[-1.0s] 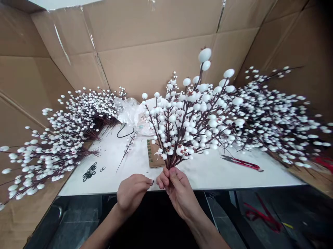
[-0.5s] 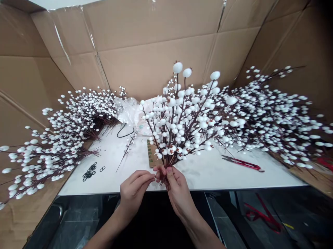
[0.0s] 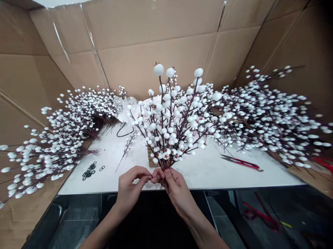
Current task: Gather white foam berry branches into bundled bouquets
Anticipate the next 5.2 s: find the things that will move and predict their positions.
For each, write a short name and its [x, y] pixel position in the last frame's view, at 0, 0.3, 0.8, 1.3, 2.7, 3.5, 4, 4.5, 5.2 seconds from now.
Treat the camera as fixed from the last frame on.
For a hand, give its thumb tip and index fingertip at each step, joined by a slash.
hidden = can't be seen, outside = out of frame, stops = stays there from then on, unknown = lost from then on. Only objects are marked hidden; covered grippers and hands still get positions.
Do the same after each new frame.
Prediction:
bunch of white foam berry branches: [169, 126] [169, 128] [170, 128] [166, 129] [137, 141] [172, 129] [162, 133] [152, 134] [123, 144]
left hand: [148, 175]/[151, 177] [149, 175]/[150, 175] [151, 173]/[151, 171] [157, 185]/[157, 183] [151, 201]/[154, 201] [159, 176]/[165, 177] [160, 177]/[163, 181] [161, 179]/[159, 193] [156, 182]/[161, 180]
right hand: [165, 167]/[160, 178] [165, 168]/[157, 176] [169, 167]/[164, 178] [180, 174]/[181, 190] [167, 180]/[160, 198] [167, 167]/[163, 178] [162, 173]/[156, 183] [161, 175]/[155, 187] [160, 182]/[153, 186]

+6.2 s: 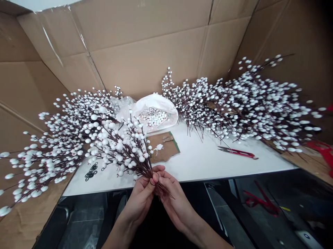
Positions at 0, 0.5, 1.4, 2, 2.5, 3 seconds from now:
left hand: [156, 177]/[162, 169] [157, 176]/[161, 177] [159, 179]/[163, 173] [158, 181]/[162, 174] unknown
right hand: [158, 176]/[157, 178] [163, 177]/[165, 182] [163, 177]/[163, 181] [166, 188]/[157, 184] [172, 189]/[163, 194] [169, 191]/[169, 199]

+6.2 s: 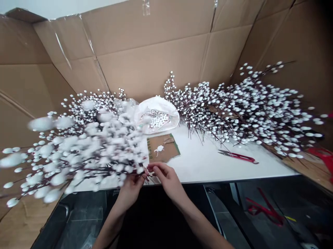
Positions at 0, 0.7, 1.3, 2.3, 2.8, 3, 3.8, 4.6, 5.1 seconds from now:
bunch of white foam berry branches: [99, 151] [98, 147] [91, 151] [78, 162] [81, 162] [81, 163] [91, 152] [141, 134] [152, 132]
left hand: [147, 172]/[147, 173] [143, 174]/[144, 180] [142, 171]/[144, 175] [140, 170]/[143, 172] [142, 172]/[146, 175] [142, 172]/[146, 175] [148, 171]/[152, 169] [154, 174]/[161, 182] [155, 174]/[161, 183]
right hand: [153, 166]/[147, 166] [151, 177]/[150, 181] [152, 182]/[153, 186] [152, 176]/[152, 184] [155, 173]/[155, 178] [156, 172]/[157, 178] [153, 167]/[154, 170] [155, 165]/[164, 169] [155, 175]/[161, 170]

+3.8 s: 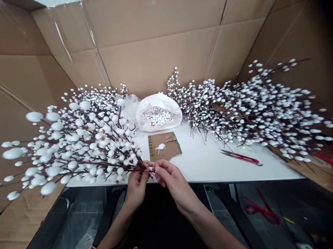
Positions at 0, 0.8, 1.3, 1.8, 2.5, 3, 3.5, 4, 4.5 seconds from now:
bunch of white foam berry branches: [91, 149] [143, 132] [155, 130] [176, 132] [168, 135] [154, 128] [156, 129] [159, 131] [159, 133]
left hand: [149, 170]/[153, 168] [156, 173]/[163, 182] [157, 174]/[163, 183] [168, 180]/[173, 190] [163, 180]/[168, 191] [155, 175]/[161, 183] [158, 176]/[161, 188] [159, 175]/[162, 182] [160, 176]/[164, 176]
right hand: [155, 166]/[155, 170] [157, 165]/[166, 170] [157, 175]/[163, 170] [164, 164]/[161, 166] [161, 162]/[160, 161] [164, 175]/[162, 172] [168, 178]/[160, 176] [164, 176]/[158, 174] [164, 172]/[158, 170]

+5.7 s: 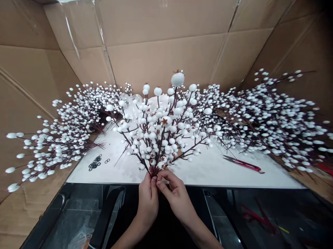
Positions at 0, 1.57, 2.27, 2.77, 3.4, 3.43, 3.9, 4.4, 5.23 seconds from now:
bunch of white foam berry branches: [159, 131] [160, 142] [158, 139] [129, 149] [124, 155] [124, 157] [133, 153] [127, 153] [131, 152]
right hand: [159, 179]/[158, 182] [169, 178]/[169, 179] [166, 175]/[167, 176] [158, 181]/[160, 186] [160, 182]/[164, 189] [161, 182]/[164, 189] [163, 182]/[164, 186] [170, 181]/[165, 188] [167, 212]/[168, 197]

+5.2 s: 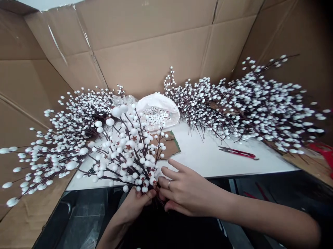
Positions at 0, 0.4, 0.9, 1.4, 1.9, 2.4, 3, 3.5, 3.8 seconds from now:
bunch of white foam berry branches: [126, 154] [122, 154] [114, 156] [111, 158] [109, 159] [89, 168] [91, 167] [107, 165] [110, 164]
left hand: [157, 188]/[156, 183] [153, 182]/[155, 178] [144, 178]/[146, 171] [144, 179]/[145, 173] [144, 175]/[148, 173] [142, 175]/[142, 172] unknown
right hand: [164, 208]/[165, 194] [169, 193]/[156, 186] [160, 201]/[151, 182] [153, 205]/[150, 181] [155, 203]/[149, 184] [147, 228]/[144, 181] [157, 191]/[148, 184] [154, 184]/[155, 183] [153, 185]/[156, 186]

